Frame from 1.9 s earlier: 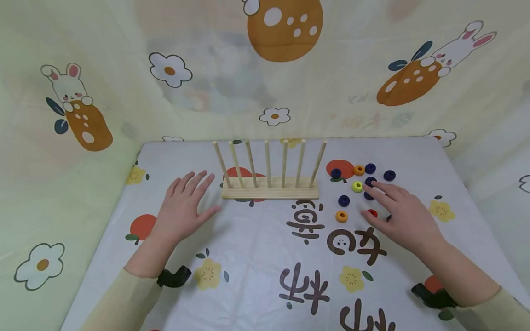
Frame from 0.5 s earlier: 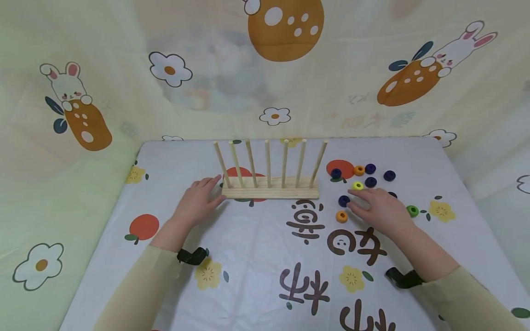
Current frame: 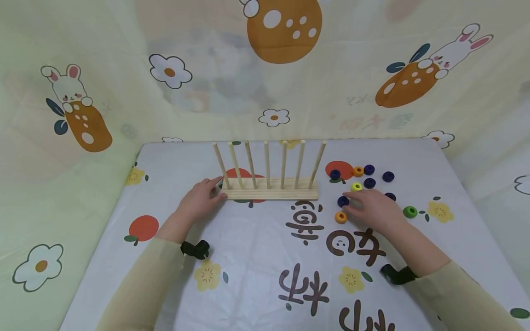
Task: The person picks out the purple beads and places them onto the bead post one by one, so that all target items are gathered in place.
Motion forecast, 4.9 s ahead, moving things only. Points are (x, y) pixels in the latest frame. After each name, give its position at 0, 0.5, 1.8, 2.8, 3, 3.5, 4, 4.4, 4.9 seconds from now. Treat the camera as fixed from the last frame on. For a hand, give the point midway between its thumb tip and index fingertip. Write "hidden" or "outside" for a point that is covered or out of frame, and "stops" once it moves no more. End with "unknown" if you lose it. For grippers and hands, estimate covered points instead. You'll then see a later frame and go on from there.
dark purple wooden bead: (343, 201) (343, 201) (344, 196) (336, 183) (334, 182) (334, 168) (335, 148) (330, 141) (325, 142)
right hand: (350, 202) (348, 202) (350, 198) (344, 185) (342, 183) (341, 170) (340, 151) (336, 143) (330, 143)

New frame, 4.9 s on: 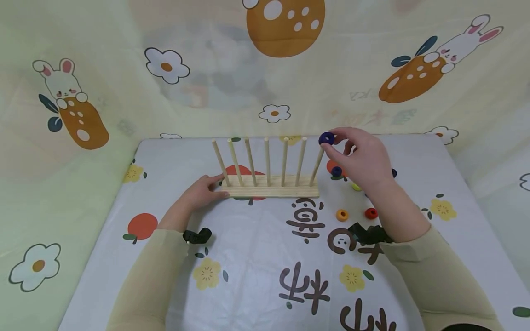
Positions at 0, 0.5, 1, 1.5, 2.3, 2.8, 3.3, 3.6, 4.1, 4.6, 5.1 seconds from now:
dark purple wooden bead: (327, 139) (326, 140) (326, 140) (311, 184) stops
right hand: (332, 140) (330, 142) (331, 143) (331, 140) (341, 144) (355, 158) (367, 176) (376, 188) (392, 207) (399, 220) (399, 222)

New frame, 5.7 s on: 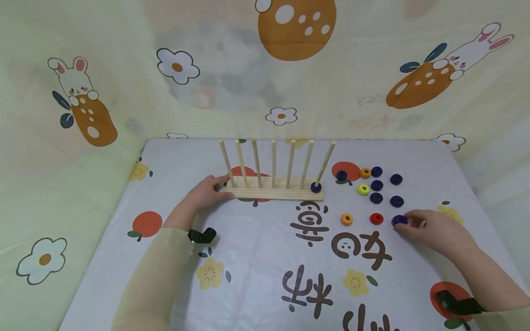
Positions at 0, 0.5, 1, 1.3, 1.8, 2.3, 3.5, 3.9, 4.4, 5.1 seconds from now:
purple wooden bead: (400, 221) (395, 209) (387, 200) (378, 195) (363, 184) (358, 174) (351, 145) (343, 142) (338, 141) (333, 139)
right hand: (403, 224) (399, 211) (390, 204) (382, 198) (368, 187) (363, 176) (358, 148) (350, 144) (346, 144) (339, 141)

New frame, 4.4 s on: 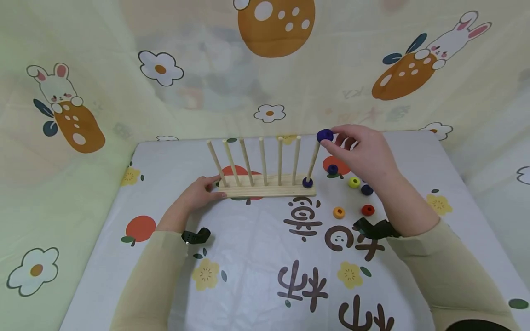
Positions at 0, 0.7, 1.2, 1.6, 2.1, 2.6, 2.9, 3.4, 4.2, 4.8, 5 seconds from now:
purple wooden bead: (325, 136) (320, 134) (319, 137) (319, 139) (320, 138) (308, 179) stops
right hand: (333, 138) (326, 136) (326, 138) (325, 140) (325, 139) (325, 139) (327, 139) (336, 147) (358, 168) (380, 181) (387, 185)

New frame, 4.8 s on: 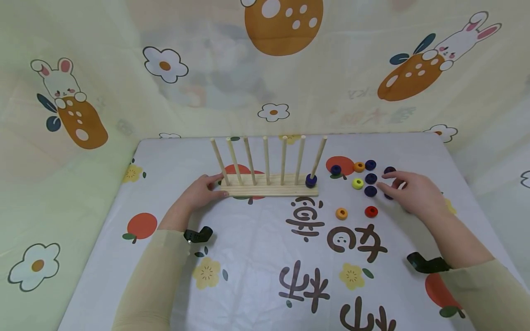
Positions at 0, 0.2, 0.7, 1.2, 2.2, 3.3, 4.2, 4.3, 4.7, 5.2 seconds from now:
dark purple wooden bead: (389, 194) (389, 194) (391, 193) (390, 192) (390, 188) (365, 173) (351, 157) (349, 154) (343, 144) (332, 134)
right hand: (384, 182) (391, 187) (397, 195) (398, 196) (395, 191) (371, 176) (357, 159) (356, 157) (350, 146) (340, 137)

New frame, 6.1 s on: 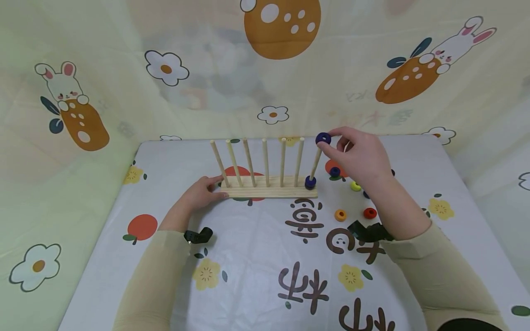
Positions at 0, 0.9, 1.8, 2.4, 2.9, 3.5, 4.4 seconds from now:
dark purple wooden bead: (323, 139) (319, 150) (311, 177) stops
right hand: (330, 141) (329, 142) (334, 143) (348, 151) (359, 166) (373, 185) (376, 194)

